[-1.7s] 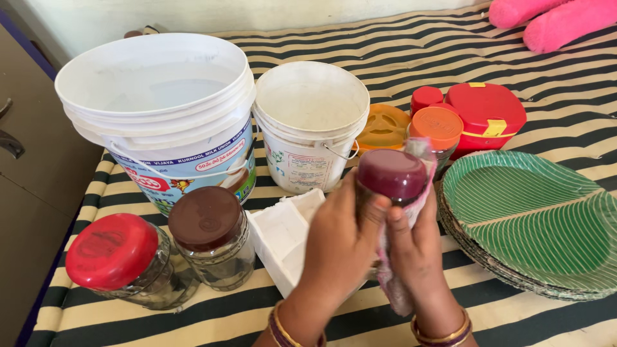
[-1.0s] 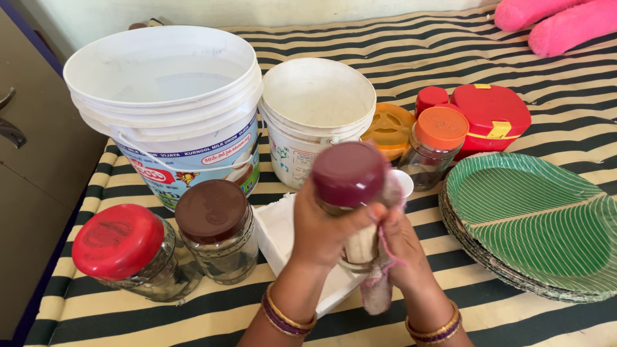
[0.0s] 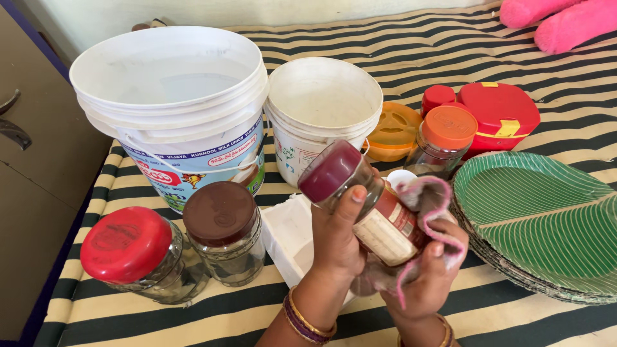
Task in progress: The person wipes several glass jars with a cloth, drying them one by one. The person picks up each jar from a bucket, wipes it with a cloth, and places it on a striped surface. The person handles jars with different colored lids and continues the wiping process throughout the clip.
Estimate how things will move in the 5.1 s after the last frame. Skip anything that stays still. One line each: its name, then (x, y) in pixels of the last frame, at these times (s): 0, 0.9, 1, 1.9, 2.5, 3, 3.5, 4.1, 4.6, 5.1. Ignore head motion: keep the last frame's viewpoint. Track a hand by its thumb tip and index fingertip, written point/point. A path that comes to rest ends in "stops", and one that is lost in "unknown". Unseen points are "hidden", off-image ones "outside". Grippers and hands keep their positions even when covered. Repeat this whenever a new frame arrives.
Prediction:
glass jar with maroon lid: (366, 207) (371, 213) (371, 209) (351, 196) (348, 193) (345, 189) (328, 182) (338, 184) (396, 220) (349, 192)
pink-edged wiping cloth: (424, 231) (448, 237) (440, 228) (453, 210) (415, 204) (407, 204) (379, 212) (382, 207) (420, 278) (377, 270)
left hand: (361, 191)/(364, 168) (322, 170)/(366, 166) (319, 170)/(368, 168) (291, 165)/(354, 163) (289, 170)/(349, 159) (289, 174)/(337, 159) (275, 172)/(335, 154) (301, 166)/(337, 165) (399, 223)/(370, 158) (376, 201)/(302, 164)
right hand: (439, 247)/(433, 222) (413, 276)/(444, 242) (416, 264)/(438, 231) (465, 213)/(467, 201) (409, 234)/(409, 213) (396, 233)/(399, 209) (371, 249)/(372, 225) (361, 243)/(367, 213) (440, 209)/(406, 189) (404, 207)/(373, 192)

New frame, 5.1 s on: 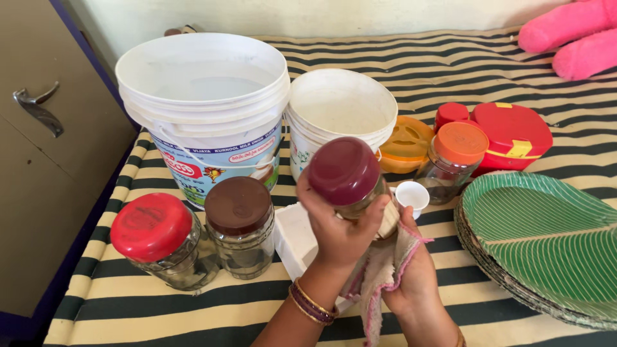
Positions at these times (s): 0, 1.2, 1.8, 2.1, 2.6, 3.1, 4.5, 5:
glass jar with maroon lid: (359, 191) (359, 196) (360, 199) (351, 178) outside (245, 92) hidden hidden
pink-edged wiping cloth: (381, 270) (395, 206) (325, 156) (301, 153) (310, 153) (308, 157) (312, 165) (354, 183)
left hand: (384, 200)/(316, 163) (382, 205)/(361, 163) (392, 221)/(354, 163) (381, 206)/(328, 148) (353, 171)/(296, 137) (341, 167)/(291, 143) (340, 170)/(298, 144) (354, 192)/(337, 141)
right hand: (410, 210)/(381, 196) (456, 284)/(450, 266) (366, 266)/(407, 193) (336, 208)/(341, 135) outside (233, 105)/(241, 79) (209, 95)/(210, 72) (352, 205)/(364, 159)

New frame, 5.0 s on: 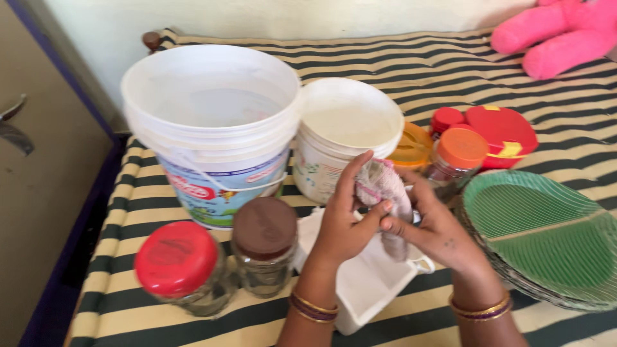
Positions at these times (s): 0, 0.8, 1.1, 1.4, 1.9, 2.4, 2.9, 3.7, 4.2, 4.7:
pink-edged wiping cloth: (386, 198) (461, 223) (555, 215) outside outside (599, 210) (414, 239) (410, 238) (532, 237) (484, 243)
glass jar with orange lid: (453, 164) (453, 164) (453, 164) (464, 164) (470, 156) (428, 187) (391, 204) (393, 198) (490, 275) (440, 212)
left hand: (387, 207)/(367, 157) (411, 196)/(398, 169) (449, 223)/(423, 194) (469, 187)/(424, 144) (491, 166)/(455, 132) (421, 167)/(407, 138) (414, 213)/(379, 171) (419, 209)/(382, 165) (505, 303)/(488, 231) (445, 225)/(440, 186)
right hand: (386, 220)/(392, 173) (490, 224)/(464, 220) (578, 206)/(548, 187) outside outside (589, 204)/(575, 156) (407, 247)/(425, 197) (399, 247)/(410, 205) (551, 223)/(496, 224) (449, 233)/(501, 201)

